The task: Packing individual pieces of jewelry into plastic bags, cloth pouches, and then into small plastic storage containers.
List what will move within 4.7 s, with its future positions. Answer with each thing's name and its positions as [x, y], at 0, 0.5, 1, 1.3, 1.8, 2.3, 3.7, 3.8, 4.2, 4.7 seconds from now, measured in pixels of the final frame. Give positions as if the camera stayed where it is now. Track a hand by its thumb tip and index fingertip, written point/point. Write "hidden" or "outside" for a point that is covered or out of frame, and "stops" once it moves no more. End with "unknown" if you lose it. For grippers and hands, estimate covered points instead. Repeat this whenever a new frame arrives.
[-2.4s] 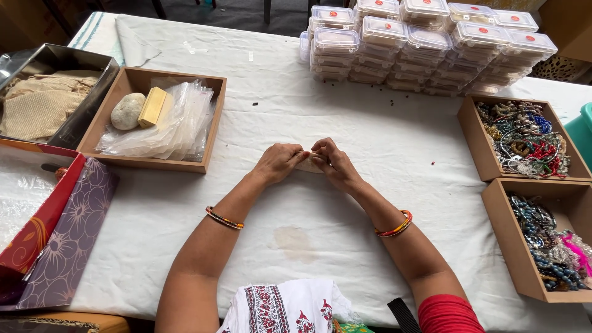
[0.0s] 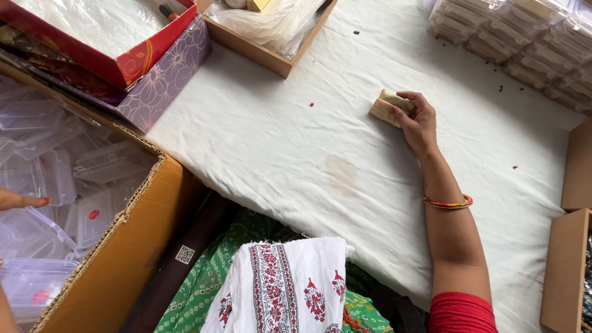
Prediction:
beige cloth pouch: [390, 107] [390, 105] [387, 104] [460, 45] [435, 77] [445, 79] hidden hidden hidden hidden
small clear plastic container with red sticker: hidden [80, 197] [85, 71] [386, 44] [372, 93] [377, 69] [387, 87] [384, 83] [388, 88] [393, 87]
right hand: [392, 107]/[396, 95] [389, 104]/[394, 92] [389, 102]/[394, 89] [457, 48]/[468, 39] [439, 80]/[451, 74] [448, 78]/[463, 81] [379, 108]/[378, 96] [380, 107]/[380, 97] [385, 103]/[411, 71] [396, 98]/[423, 70]

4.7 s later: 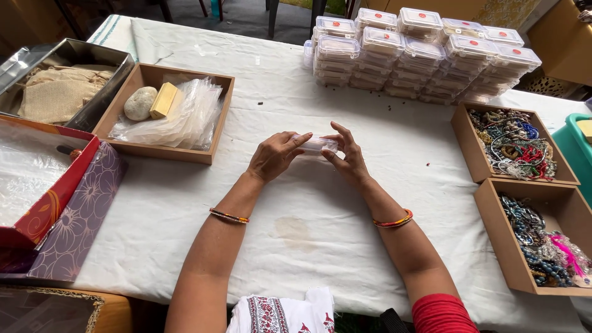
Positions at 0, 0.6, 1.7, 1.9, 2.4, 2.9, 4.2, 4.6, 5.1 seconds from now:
small clear plastic container with red sticker: [315, 145] [327, 126] [348, 130] [419, 112] [439, 106] stops
dark beaded necklace: hidden hidden hidden hidden hidden hidden [577, 96] [406, 133] [346, 144]
left hand: [303, 151]/[313, 133] [310, 129]/[318, 119] [331, 146]/[319, 118] [332, 148]/[324, 128] [331, 147]/[324, 133] [331, 147]/[325, 134] [325, 150]/[323, 140] [363, 141]/[361, 125] [319, 129]/[325, 140]
right hand: [321, 152]/[331, 123] [375, 141]/[396, 126] [354, 147]/[352, 116] [416, 134]/[421, 108] [422, 111]/[440, 108] [449, 103]/[464, 98] outside [396, 115]/[393, 119] [360, 130]/[364, 122]

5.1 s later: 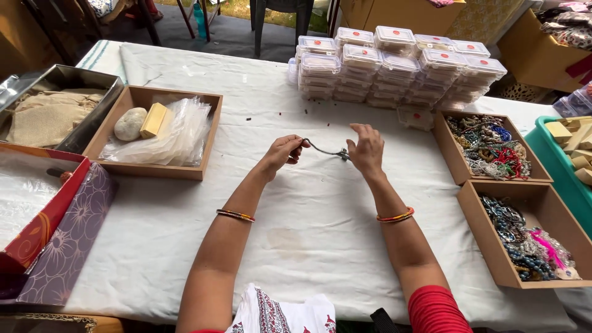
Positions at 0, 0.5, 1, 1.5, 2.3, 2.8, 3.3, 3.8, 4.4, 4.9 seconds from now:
dark beaded necklace: [328, 152] [330, 156] [317, 153] [303, 156] [303, 141] [316, 156] [305, 144] [306, 154] stops
left hand: [302, 138]/[308, 149] [306, 136]/[307, 136] [312, 136]/[314, 151] [305, 146]/[303, 153] [305, 139]/[304, 141] [315, 153]/[318, 159] [304, 140]/[304, 144] [304, 148]/[304, 158] [309, 150]/[312, 153] [309, 148]/[309, 146]
right hand: [341, 138]/[345, 130] [300, 164]/[302, 160] [321, 142]/[315, 149] [307, 156]/[307, 159] [300, 163]/[304, 165] [328, 137]/[326, 145] [304, 158]/[307, 152] [308, 154]/[308, 152] [310, 155]/[309, 151] [313, 153]/[314, 149]

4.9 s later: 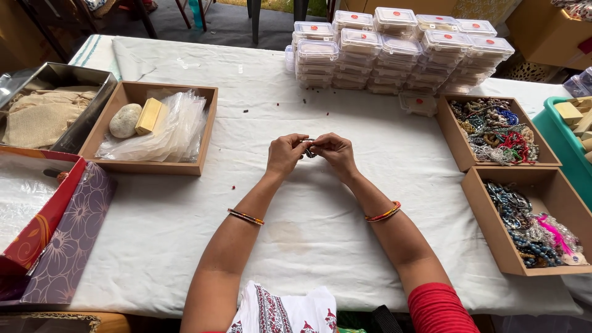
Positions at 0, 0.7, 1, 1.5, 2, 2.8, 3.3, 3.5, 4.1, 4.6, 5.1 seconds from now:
left hand: [309, 142]/[310, 140] [313, 149]/[312, 140] [310, 147]/[308, 128] [314, 147]/[315, 140] [316, 146]/[314, 139] [310, 144]/[310, 138] [305, 140]/[304, 140] [296, 134]/[295, 134] [304, 143]/[305, 142] [304, 140]/[310, 139] [313, 153]/[312, 142]
right hand: [313, 147]/[314, 143] [317, 143]/[316, 138] [317, 143]/[317, 134] [316, 143]/[313, 138] [316, 141]/[315, 138] [316, 145]/[313, 141] [314, 143]/[317, 145] [310, 147]/[314, 146] [299, 156]/[300, 152] [309, 147]/[310, 143] [312, 145]/[313, 142]

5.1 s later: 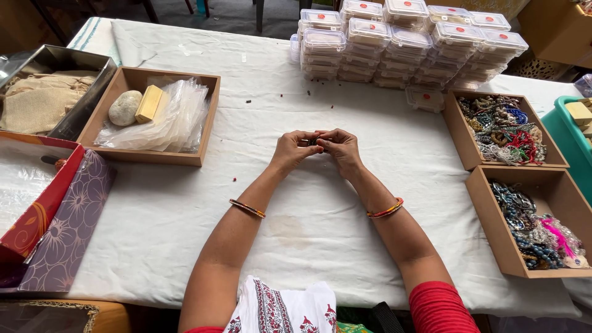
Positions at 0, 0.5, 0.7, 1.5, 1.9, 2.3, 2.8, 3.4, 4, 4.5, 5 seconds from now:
dark beaded necklace: [315, 142] [313, 141] [316, 142] [309, 145] [303, 147] [305, 149] [304, 149] [300, 150] [297, 149] [306, 131] [304, 139]
clear plastic bag: hidden hidden hidden hidden hidden hidden hidden outside outside [248, 133] [288, 158]
left hand: [321, 147]/[319, 136] [314, 141]/[315, 132] [314, 139]/[316, 133] [307, 141]/[308, 134] [272, 128]/[261, 124] outside outside outside/[22, 144] outside [254, 129]/[263, 126] [279, 142]/[280, 146]
right hand: [320, 139]/[321, 136] [318, 138]/[316, 130] [319, 136]/[316, 132] [314, 136]/[312, 134] [308, 142]/[306, 137] [308, 143]/[307, 139] [307, 145]/[305, 140] [303, 145]/[302, 140] [301, 143]/[299, 139] [311, 127]/[310, 121] [311, 139]/[309, 132]

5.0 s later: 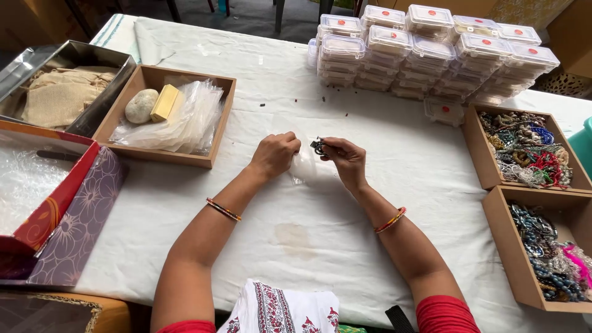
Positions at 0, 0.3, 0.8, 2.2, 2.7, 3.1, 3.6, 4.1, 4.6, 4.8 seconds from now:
dark beaded necklace: [318, 147] [311, 164] [324, 158] hidden [331, 158] [334, 165] [332, 157] [309, 164] [308, 153] [310, 164]
clear plastic bag: [302, 165] [300, 167] [306, 168] [330, 145] [323, 145] [321, 156] [317, 152] [312, 156] [310, 143] [319, 148]
left hand: [293, 148]/[294, 152] [299, 155]/[297, 158] [309, 170]/[310, 170] [322, 157]/[320, 130] [312, 161]/[312, 144] [311, 159]/[320, 146] [301, 152]/[313, 134] [294, 141]/[306, 139] [285, 142]/[305, 134] [289, 148]/[307, 137]
right hand: [326, 147]/[324, 140] [315, 159]/[312, 153] [326, 152]/[324, 148] [320, 157]/[325, 156] [341, 148]/[339, 140] [337, 154]/[335, 145] [336, 151]/[339, 143] [322, 164]/[317, 149] [327, 125]/[322, 122] [329, 119]/[327, 115]

